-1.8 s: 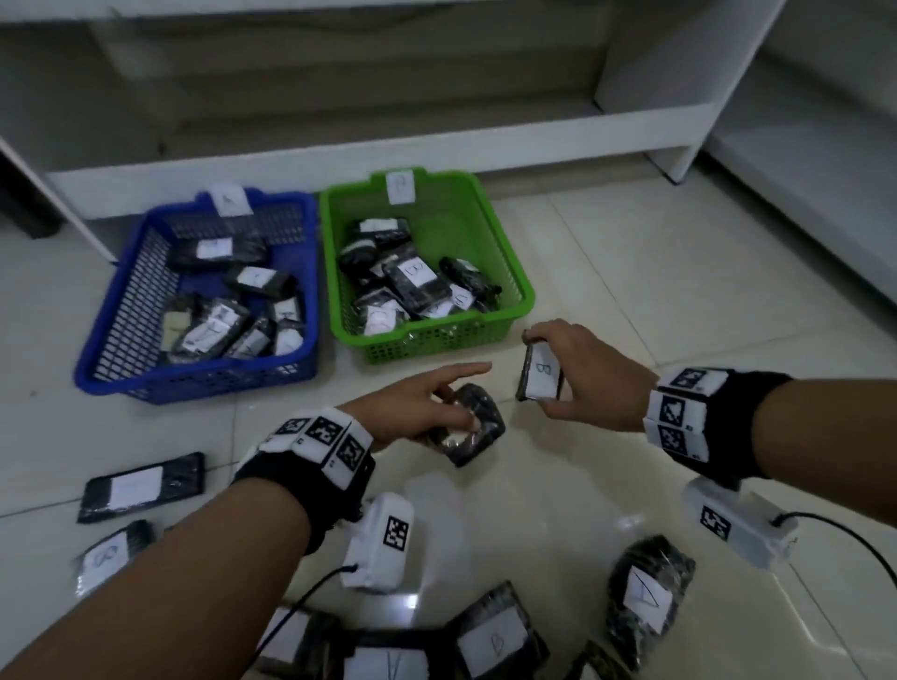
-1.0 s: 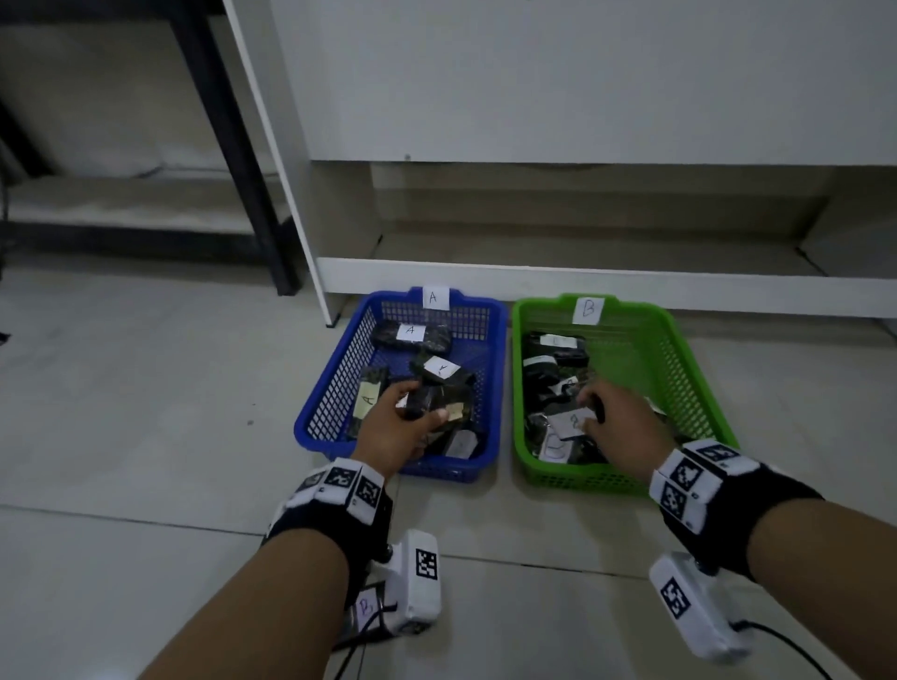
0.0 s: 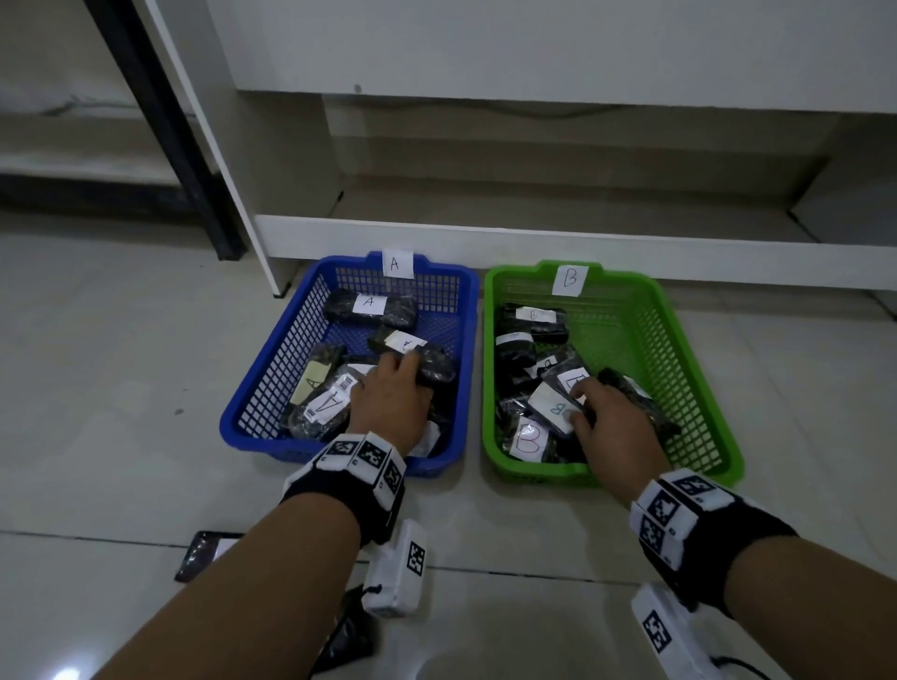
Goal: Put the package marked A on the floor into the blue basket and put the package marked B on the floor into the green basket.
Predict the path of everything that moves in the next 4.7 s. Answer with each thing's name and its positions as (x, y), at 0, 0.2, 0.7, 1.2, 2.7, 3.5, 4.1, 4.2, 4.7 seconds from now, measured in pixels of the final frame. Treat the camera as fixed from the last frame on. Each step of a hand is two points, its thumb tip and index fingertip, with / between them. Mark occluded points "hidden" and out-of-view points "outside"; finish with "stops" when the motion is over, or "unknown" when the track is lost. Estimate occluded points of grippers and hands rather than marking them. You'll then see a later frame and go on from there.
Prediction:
rounded black package marked A: outside outside outside outside (763, 497) (691, 426) (403, 381) (399, 381) (381, 374)
black package marked B: outside outside outside outside (637, 422) (562, 413) hidden hidden hidden
left hand: (425, 386)/(413, 354) (424, 388)/(423, 361) (498, 428)/(498, 376) outside (613, 412)/(610, 375) (548, 397)/(556, 372) (356, 464)/(347, 467) (357, 463)/(348, 468) (357, 461)/(359, 460)
right hand: (571, 407)/(573, 398) (573, 410)/(569, 399) (595, 469)/(593, 430) outside (769, 536)/(800, 493) (701, 466)/(729, 423) (422, 385)/(433, 358) (424, 384)/(426, 355) (391, 401)/(413, 356)

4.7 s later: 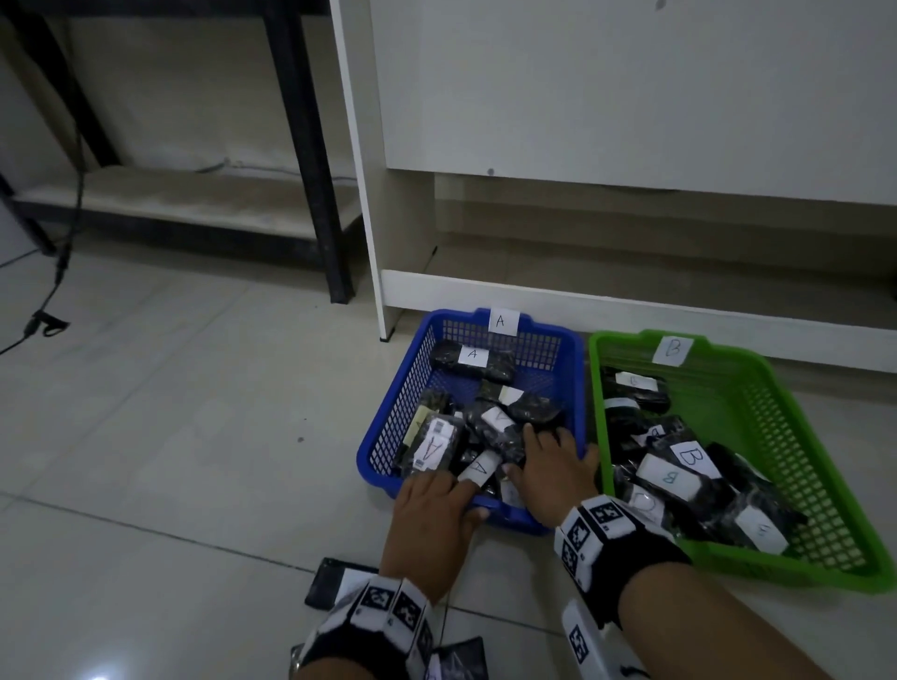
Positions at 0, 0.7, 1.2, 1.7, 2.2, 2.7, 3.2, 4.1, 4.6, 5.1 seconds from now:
long flat black package marked B: (345, 583) (345, 583) (378, 586) (432, 549) (622, 468) (696, 440) (725, 453) stops
slim black package marked B: (457, 663) (457, 663) outside (516, 534) (806, 433) (836, 491) (785, 488) (798, 522) stops
left hand: (486, 511)/(479, 509) (329, 600)/(315, 545) (347, 602)/(349, 557) (408, 576)/(397, 562) (604, 495)/(593, 463) (689, 454)/(674, 429) (734, 483)/(718, 428) (342, 614)/(329, 596) outside/(323, 621) outside/(317, 645)
right hand: (509, 455)/(528, 412) (450, 643)/(439, 592) outside/(453, 625) (553, 538)/(553, 517) (839, 475)/(846, 453) (860, 515)/(853, 503) (791, 514)/(810, 503) (508, 660)/(502, 598) outside outside

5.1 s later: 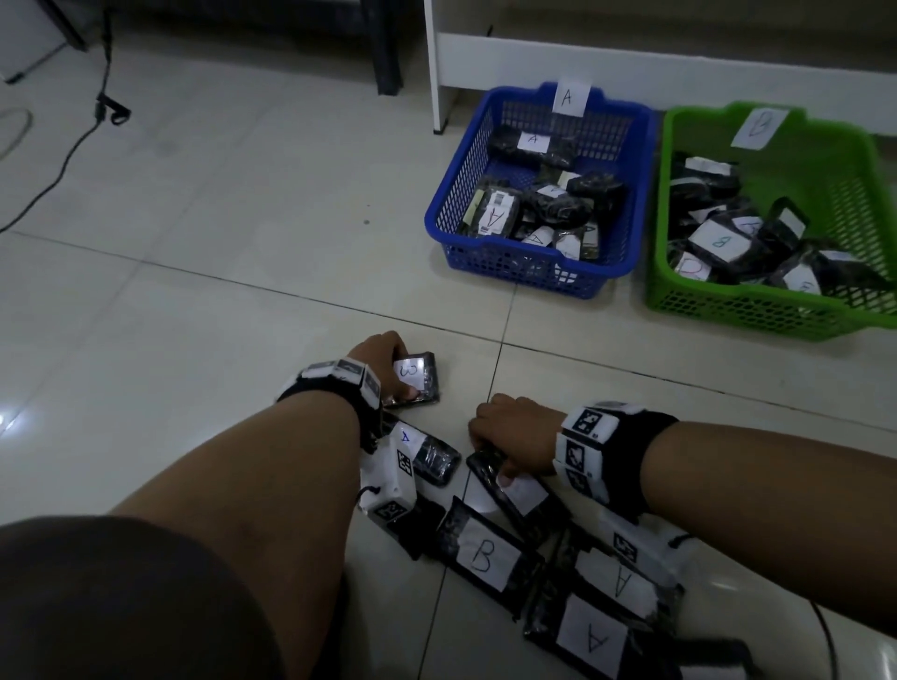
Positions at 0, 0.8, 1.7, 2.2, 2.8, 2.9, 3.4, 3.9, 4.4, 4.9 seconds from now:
short black package marked B: (412, 377) (630, 280) (740, 207) (754, 206) stops
dark package with white label: (519, 492) (696, 183) (874, 224) (816, 227) hidden hidden hidden hidden hidden hidden
long black package marked A: (618, 579) (618, 579) (618, 579) (618, 579) (618, 579) (618, 579) (618, 579) (625, 572) (617, 336) (537, 198)
short black package marked A: hidden hidden hidden hidden hidden outside outside (684, 655) (682, 364) (618, 180)
left hand: (412, 395)/(400, 361) (604, 300)/(620, 282) (745, 207)/(730, 179) (771, 216)/(761, 169) (774, 244)/(773, 214) (769, 273)/(773, 249) (655, 581)/(658, 530) (636, 584)/(646, 541) (652, 328)/(621, 283) (530, 205)/(520, 176)
right hand: (501, 481)/(479, 441) (752, 171)/(745, 155) (889, 238)/outside (817, 254)/(832, 241) (792, 251)/(842, 199) (780, 300)/(821, 245) (717, 673)/(677, 573) (713, 672)/(660, 610) (714, 388)/(721, 368) (627, 204)/(643, 179)

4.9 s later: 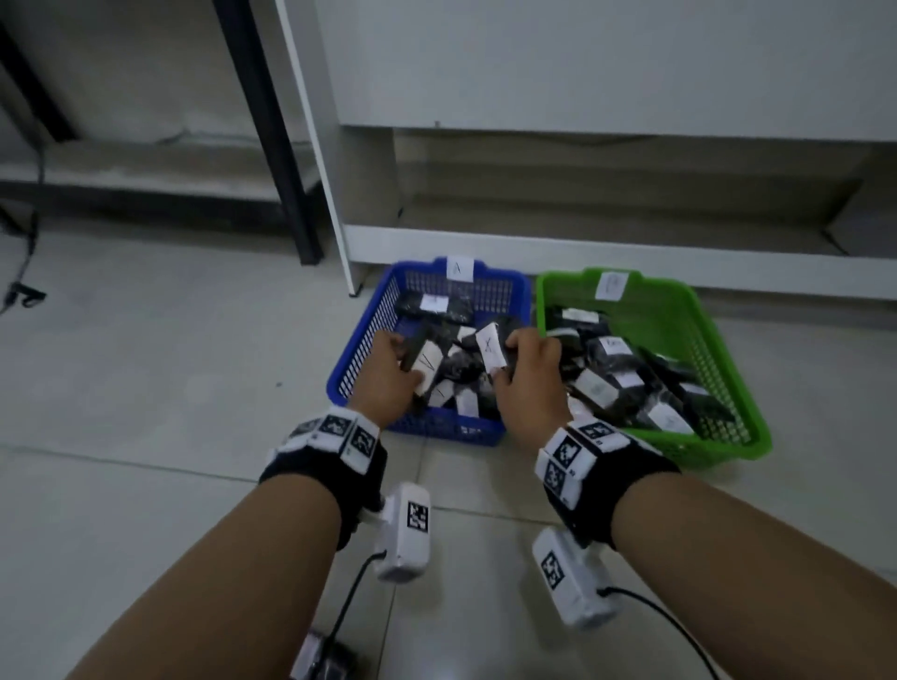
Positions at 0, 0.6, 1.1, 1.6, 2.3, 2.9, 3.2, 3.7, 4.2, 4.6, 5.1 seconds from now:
short black package marked A: (492, 346) (477, 368) (485, 366) stops
small olive package marked A: outside outside outside outside outside outside outside (682, 541) (463, 385) (482, 403) (487, 405)
crumpled dark package with white label: outside outside outside outside outside outside outside (717, 469) (615, 358) (579, 402) (577, 402)
left hand: (419, 371)/(407, 347) (421, 364)/(420, 345) (430, 390)/(424, 352) (449, 381)/(433, 365) (613, 599)/(607, 579) outside outside (676, 550)/(695, 497) (461, 380)/(437, 370) (476, 398)/(451, 396) (478, 394)/(463, 390)
right hand: (500, 369)/(509, 347) (483, 377)/(495, 370) (491, 378)/(492, 365) (475, 383)/(486, 362) (644, 603)/(641, 589) outside outside (719, 461)/(680, 426) (622, 354)/(628, 345) (586, 399)/(590, 389) (591, 395)/(601, 387)

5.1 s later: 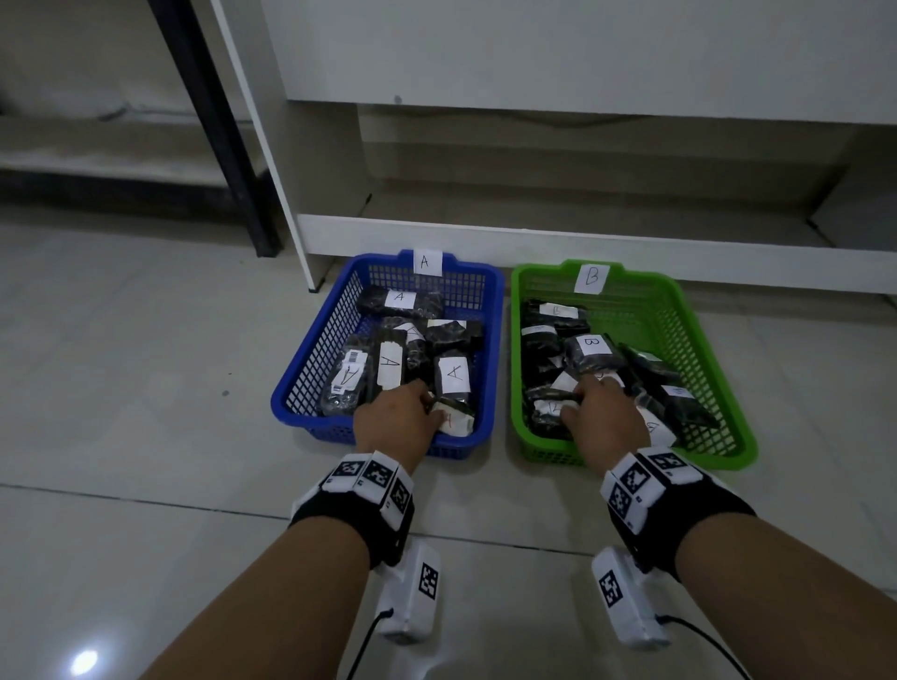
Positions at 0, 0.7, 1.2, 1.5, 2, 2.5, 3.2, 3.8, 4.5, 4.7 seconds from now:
slim black package marked A: hidden hidden outside outside (304, 613) (374, 421) (411, 336) (404, 359) (399, 371) (399, 371)
wide flat black package marked B: outside outside outside outside (368, 653) (489, 423) (580, 330) (542, 351) stops
left hand: (442, 405)/(426, 400) (382, 464)/(369, 415) outside/(264, 614) outside/(257, 661) (315, 611)/(293, 585) (377, 444)/(347, 418) (407, 350)/(392, 337) (388, 370)/(378, 363) outside outside
right hand: (565, 404)/(577, 394) (469, 480)/(479, 438) outside outside (358, 667)/(350, 606) (490, 419)/(503, 377) (591, 354)/(609, 328) (562, 370)/(564, 360) outside outside

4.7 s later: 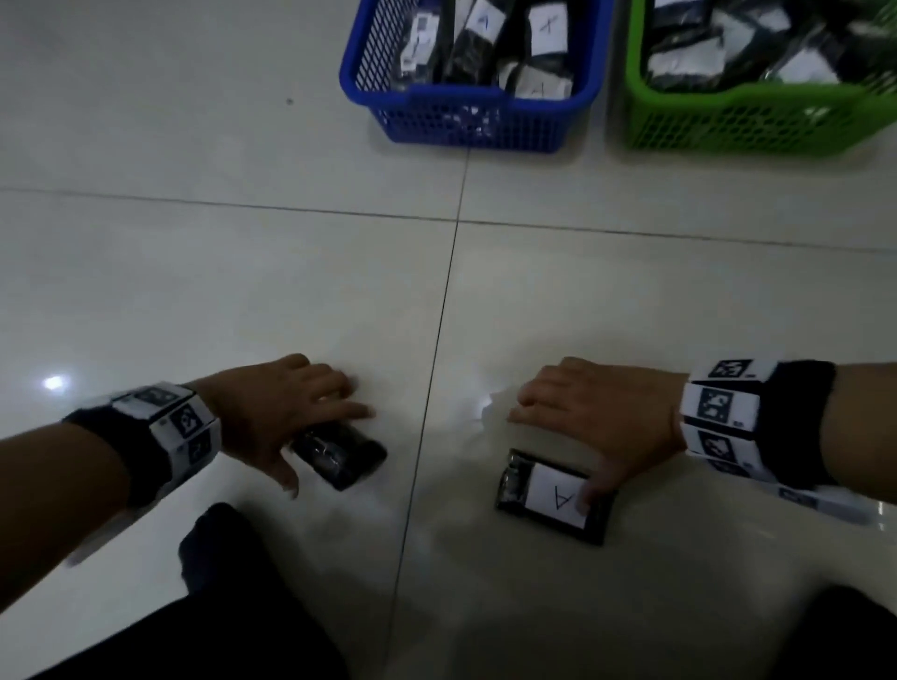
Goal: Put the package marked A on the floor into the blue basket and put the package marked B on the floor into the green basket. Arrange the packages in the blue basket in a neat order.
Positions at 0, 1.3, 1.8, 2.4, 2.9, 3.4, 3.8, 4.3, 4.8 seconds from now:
wide flat black package marked A: (556, 496) outside outside (543, 21) stops
narrow black package marked B: (336, 450) outside outside outside outside outside stops
left hand: (315, 495)/(358, 403) outside outside outside outside outside/(445, 11) outside outside (435, 8)/(436, 4)
right hand: (569, 503)/(512, 409) outside outside outside outside outside outside outside outside

